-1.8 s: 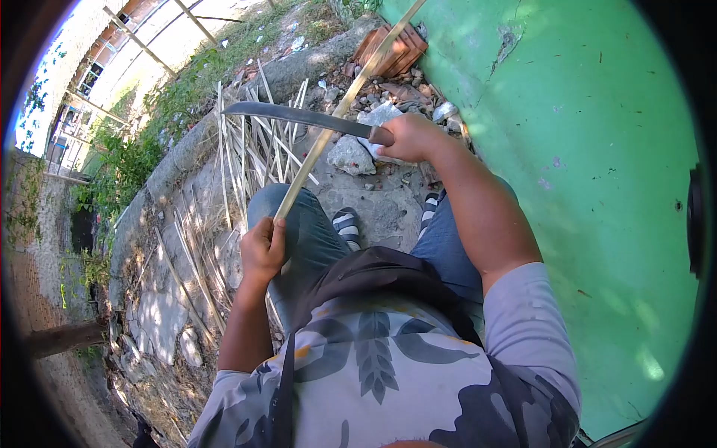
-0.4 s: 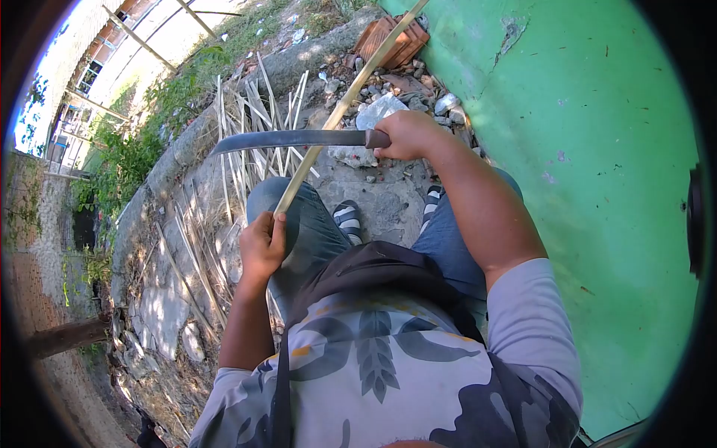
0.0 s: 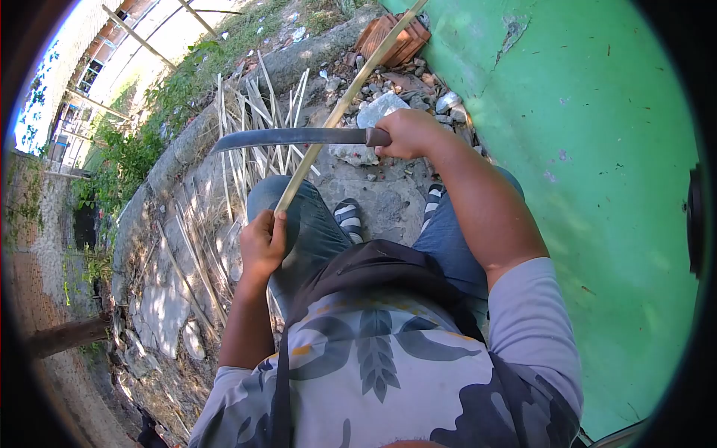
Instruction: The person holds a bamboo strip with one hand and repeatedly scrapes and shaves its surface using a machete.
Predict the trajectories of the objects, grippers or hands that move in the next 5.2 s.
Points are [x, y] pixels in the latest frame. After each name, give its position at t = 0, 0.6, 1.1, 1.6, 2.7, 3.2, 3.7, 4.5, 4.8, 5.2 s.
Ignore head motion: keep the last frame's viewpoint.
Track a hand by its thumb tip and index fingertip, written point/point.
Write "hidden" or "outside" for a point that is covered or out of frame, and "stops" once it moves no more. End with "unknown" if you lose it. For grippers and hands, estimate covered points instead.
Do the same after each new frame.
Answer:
machete with brown handle: [303, 136] [301, 134] [297, 146] [302, 147] [300, 157] [298, 131] [315, 95] [304, 125] [297, 143] [307, 118]
long pale bamboo strip: [335, 116] [333, 116] [341, 109] [347, 118] [331, 126] [319, 118] [319, 115] [329, 109] stops
right hand: [381, 153]/[386, 140] [378, 152]/[382, 140] [379, 155]/[379, 146] [382, 160]/[383, 149] [383, 155]/[382, 143] [380, 148]/[384, 140] [387, 136]/[391, 125] [381, 150]/[386, 137] [378, 153]/[383, 141] [381, 148]/[387, 137]

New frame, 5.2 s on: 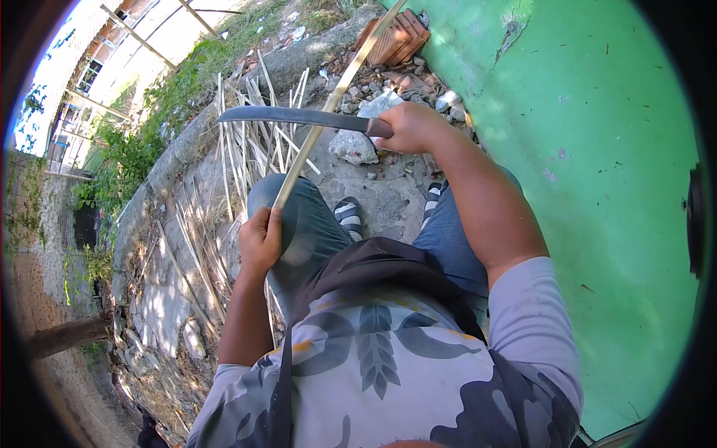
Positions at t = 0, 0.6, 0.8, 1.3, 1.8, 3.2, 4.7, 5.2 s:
machete with brown handle: [307, 116] [301, 136] [301, 135] [301, 133] [303, 132] [286, 164] [304, 89] [293, 131]
right hand: [381, 146]/[387, 135] [379, 153]/[386, 139] [380, 152]/[385, 138] [378, 151]/[385, 137] [381, 147]/[385, 133] [379, 156]/[377, 141] [373, 131]/[381, 121] [376, 144]/[378, 131]

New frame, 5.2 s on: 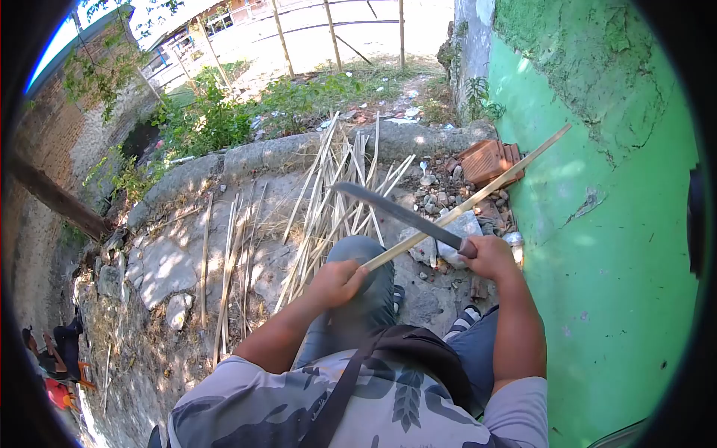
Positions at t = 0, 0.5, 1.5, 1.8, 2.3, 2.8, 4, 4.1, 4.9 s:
machete with brown handle: [406, 215] [388, 244] [454, 183] [396, 250] [415, 236] [427, 228] [426, 211] [406, 227] [394, 243]
long pale bamboo strip: [455, 214] [456, 220] [458, 202] [461, 208] [430, 203] [438, 231] [438, 230] [433, 232] [414, 235]
left hand: [366, 272]/[355, 279] [365, 273]/[355, 278] [364, 268]/[353, 278] [362, 270]/[352, 279] [320, 309]/[314, 322] [320, 315]/[310, 325] stops
right hand: [462, 259]/[467, 250] [455, 273]/[460, 264] [478, 250]/[485, 244] [463, 271]/[463, 264] [471, 269]/[473, 261] [473, 266]/[476, 260] [468, 256]/[480, 249] [462, 263]/[472, 255] [461, 267]/[464, 261]

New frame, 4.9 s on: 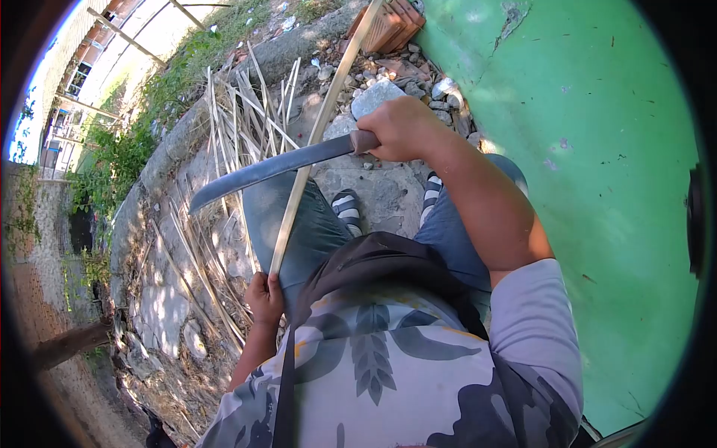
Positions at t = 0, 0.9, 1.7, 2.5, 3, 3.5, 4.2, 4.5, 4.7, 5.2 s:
machete with brown handle: [282, 162] [305, 103] [289, 134] [320, 83] [320, 78] [313, 85] [335, 75] [284, 129] [316, 82] [293, 120]
long pale bamboo strip: [316, 137] [321, 133] [311, 125] [325, 123] [325, 125] [326, 123] [334, 121] [317, 122] [330, 121] [318, 126]
right hand: [376, 145]/[377, 136] [388, 127]/[390, 121] [380, 139]/[381, 127] [393, 119]/[390, 110] [388, 120]/[388, 111] [392, 123]/[390, 114] [398, 116]/[399, 110] [382, 140]/[380, 131] [395, 122]/[395, 115] [388, 136]/[388, 127]

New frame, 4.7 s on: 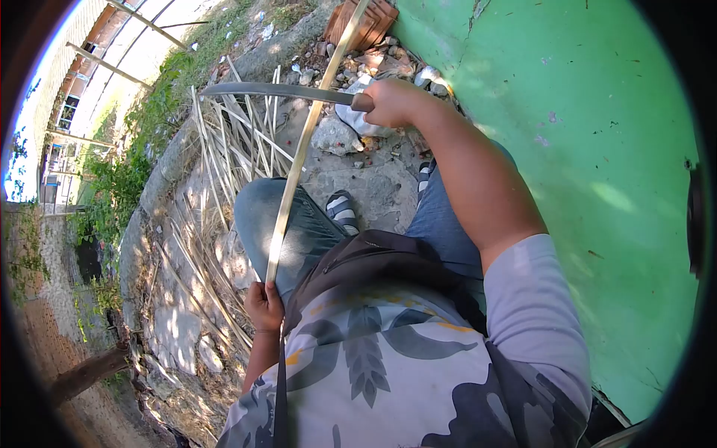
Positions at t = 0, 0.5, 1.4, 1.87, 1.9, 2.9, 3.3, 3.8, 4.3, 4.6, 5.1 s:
machete with brown handle: [287, 91] [267, 132] [297, 104] [297, 100] [299, 101] [275, 124] [268, 149] [278, 129] [298, 86] [271, 125] [267, 125]
long pale bamboo strip: [309, 125] [299, 133] [316, 128] [318, 127] [319, 128] [315, 122] [313, 135] [318, 137] [324, 132] [316, 133] [313, 134]
right hand: [371, 118]/[370, 111] [363, 134]/[363, 124] [369, 121]/[372, 114] [377, 121]/[377, 115] [377, 121]/[378, 115] [371, 130]/[369, 123] [363, 146]/[358, 137] [363, 138]/[360, 131] [375, 117]/[377, 107] [365, 131]/[362, 119] [363, 135]/[362, 125]

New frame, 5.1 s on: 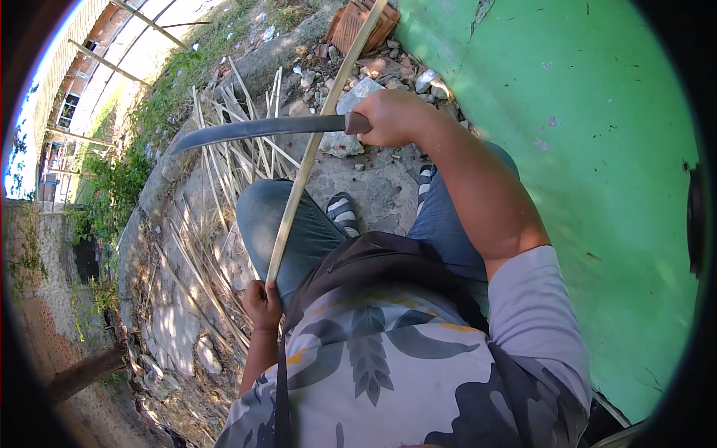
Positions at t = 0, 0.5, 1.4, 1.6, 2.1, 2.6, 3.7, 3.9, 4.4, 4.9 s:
machete with brown handle: [271, 125] [298, 88] [280, 100] [301, 85] [300, 83] [309, 67] [276, 117] [312, 66] [287, 99] [266, 133]
long pale bamboo strip: [316, 136] [326, 126] [314, 129] [318, 131] [311, 123] [316, 126] [305, 135] [318, 132] [308, 133] [302, 131]
right hand: [367, 137]/[366, 127] [376, 121]/[379, 110] [370, 123]/[374, 115] [378, 116]/[378, 110] [372, 116]/[374, 109] [376, 106]/[381, 98] [372, 129]/[371, 120] [380, 104]/[383, 97] [372, 125]/[377, 116] [366, 137]/[366, 128]

